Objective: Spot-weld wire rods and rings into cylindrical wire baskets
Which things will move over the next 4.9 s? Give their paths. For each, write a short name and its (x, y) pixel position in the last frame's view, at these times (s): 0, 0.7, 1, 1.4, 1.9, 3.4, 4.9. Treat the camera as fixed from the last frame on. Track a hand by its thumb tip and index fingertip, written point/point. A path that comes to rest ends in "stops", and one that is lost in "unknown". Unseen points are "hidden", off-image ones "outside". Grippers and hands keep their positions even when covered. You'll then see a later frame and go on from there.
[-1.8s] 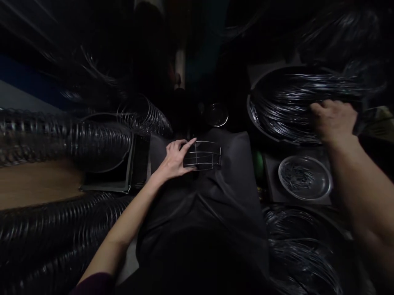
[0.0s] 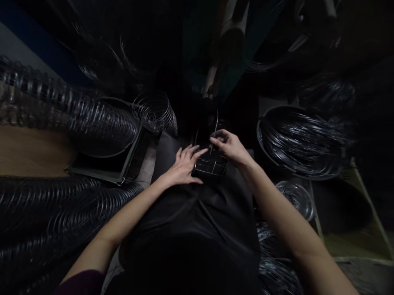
round wire basket frame: (209, 165) (209, 114) (209, 111) (210, 107) (208, 110) stops
curved metal wire strip: (215, 127) (223, 83) (219, 85) (217, 93) (217, 97) hidden hidden
left hand: (206, 173)/(205, 145) (203, 127)/(199, 97) (203, 121)/(199, 91) (204, 114)/(201, 82) (203, 110)/(200, 76) unknown
right hand: (208, 139)/(212, 140) (215, 84)/(222, 88) (216, 81)/(222, 87) (213, 79)/(218, 81) (212, 77)/(215, 80) (330, 150)/(330, 147) (367, 182)/(359, 185)

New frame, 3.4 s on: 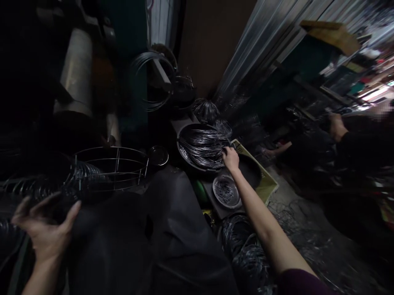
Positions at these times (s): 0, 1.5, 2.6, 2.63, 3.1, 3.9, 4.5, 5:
round wire basket frame: (112, 168) (112, 168) (120, 173) (120, 173) (110, 174) (106, 172) (113, 169) (133, 212)
curved metal wire handle: hidden (238, 176) (129, 132) (127, 132) (113, 142) (96, 134) (107, 132) (135, 145)
right hand: (223, 151)/(221, 148) (238, 178)/(238, 179) (119, 128)/(127, 132) (116, 129)/(126, 132) (100, 137)/(112, 137) (96, 134)/(109, 133) (103, 122)/(114, 124) (139, 158)/(144, 158)

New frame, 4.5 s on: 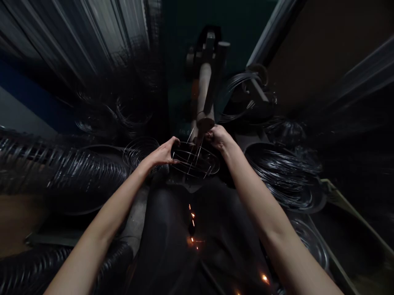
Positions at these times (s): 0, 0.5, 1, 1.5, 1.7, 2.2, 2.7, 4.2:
round wire basket frame: (195, 160) (201, 200) (215, 227) (208, 225) (205, 227) (203, 228) (196, 223) (202, 167)
curved metal wire handle: (200, 131) (219, 147) (206, 164) (205, 173) (198, 172) (208, 176) (198, 181) (217, 130)
left hand: (179, 162)/(180, 146) (188, 213)/(203, 200) (198, 204)/(206, 202) (210, 189)/(216, 187) (206, 183)/(208, 182) (204, 174)/(209, 180) (205, 165)/(209, 170) (190, 174)/(191, 158)
right hand: (200, 123)/(207, 126) (220, 158)/(221, 159) (216, 161)/(212, 161) (205, 165)/(201, 165) (198, 165)/(195, 165) (196, 163)/(195, 167) (200, 203)/(195, 203) (207, 137)/(210, 138)

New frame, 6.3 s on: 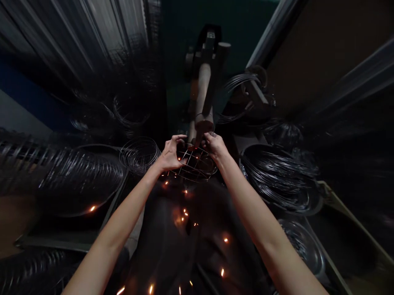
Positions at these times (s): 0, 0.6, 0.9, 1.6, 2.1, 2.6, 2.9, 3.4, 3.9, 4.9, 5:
round wire basket frame: (196, 164) (194, 162) (192, 162) (192, 161) (190, 168) (192, 207) (197, 205) outside (197, 287) (197, 238) (197, 238)
curved metal wire handle: (202, 136) (198, 133) (196, 133) (203, 136) (208, 139) (212, 166) (214, 166) (202, 188) (198, 186) (196, 148) (197, 148)
left hand: (186, 160)/(186, 139) (180, 162)/(176, 140) (180, 160)/(174, 137) (179, 159)/(171, 134) (174, 172)/(170, 143) (204, 170)/(206, 169) (196, 169)/(196, 176) (192, 188)/(191, 193) (191, 190)/(193, 185) (188, 151)/(190, 147) (188, 151)/(190, 147)
right hand: (202, 129)/(208, 135) (198, 131)/(205, 135) (197, 132)/(205, 136) (196, 128)/(203, 130) (203, 145)/(207, 147) (190, 192)/(183, 191) (234, 175)/(228, 161) (219, 199)/(212, 187) (215, 196)/(203, 183) (212, 155)/(203, 150) (212, 155)/(203, 149)

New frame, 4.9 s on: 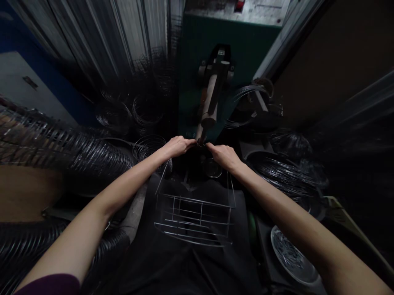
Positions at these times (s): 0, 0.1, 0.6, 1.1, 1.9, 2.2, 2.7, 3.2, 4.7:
round wire basket frame: (194, 220) (194, 220) (190, 213) (188, 214) (194, 214) (182, 203) (188, 182) (186, 171) (175, 160)
curved metal wire handle: (201, 144) (201, 144) (200, 143) (200, 145) (209, 142) (212, 143) (224, 159) (215, 159) (200, 150)
short metal wire piece: hidden hidden hidden hidden hidden hidden hidden (253, 205) (202, 150)
left hand: (193, 146)/(195, 143) (193, 146)/(195, 143) (195, 145)/(194, 143) (192, 144)/(192, 143) (161, 177)/(167, 181) (159, 188)/(164, 194) (169, 167)/(175, 175) (169, 162)/(176, 168) (162, 150)/(168, 157)
right hand: (214, 151)/(207, 146) (214, 151)/(207, 146) (210, 148)/(207, 145) (206, 147)/(206, 146) (235, 166)/(229, 169) (240, 181)/(236, 174) (286, 249)/(285, 243) (255, 202)/(253, 199) (202, 149)/(206, 152)

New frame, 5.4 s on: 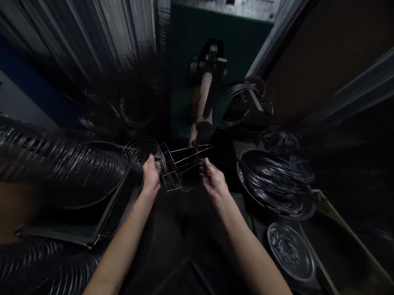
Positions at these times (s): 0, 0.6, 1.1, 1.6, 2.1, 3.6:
round wire basket frame: (170, 167) (168, 164) (170, 177) (174, 190) (182, 198) (171, 172)
curved metal wire handle: (196, 152) (190, 148) (193, 162) (188, 152) (206, 164) (197, 157)
short metal wire piece: hidden hidden hidden hidden (296, 250) (200, 160)
left hand: (152, 151)/(158, 159) (149, 150)/(156, 154) (166, 186)/(172, 192) (149, 176)/(160, 178) (165, 184)/(169, 186) (155, 166)/(157, 175)
right hand: (203, 156)/(204, 159) (211, 166)/(211, 167) (192, 166)/(191, 169) (192, 195)/(190, 194) (288, 245)/(288, 242) (201, 159)/(203, 161)

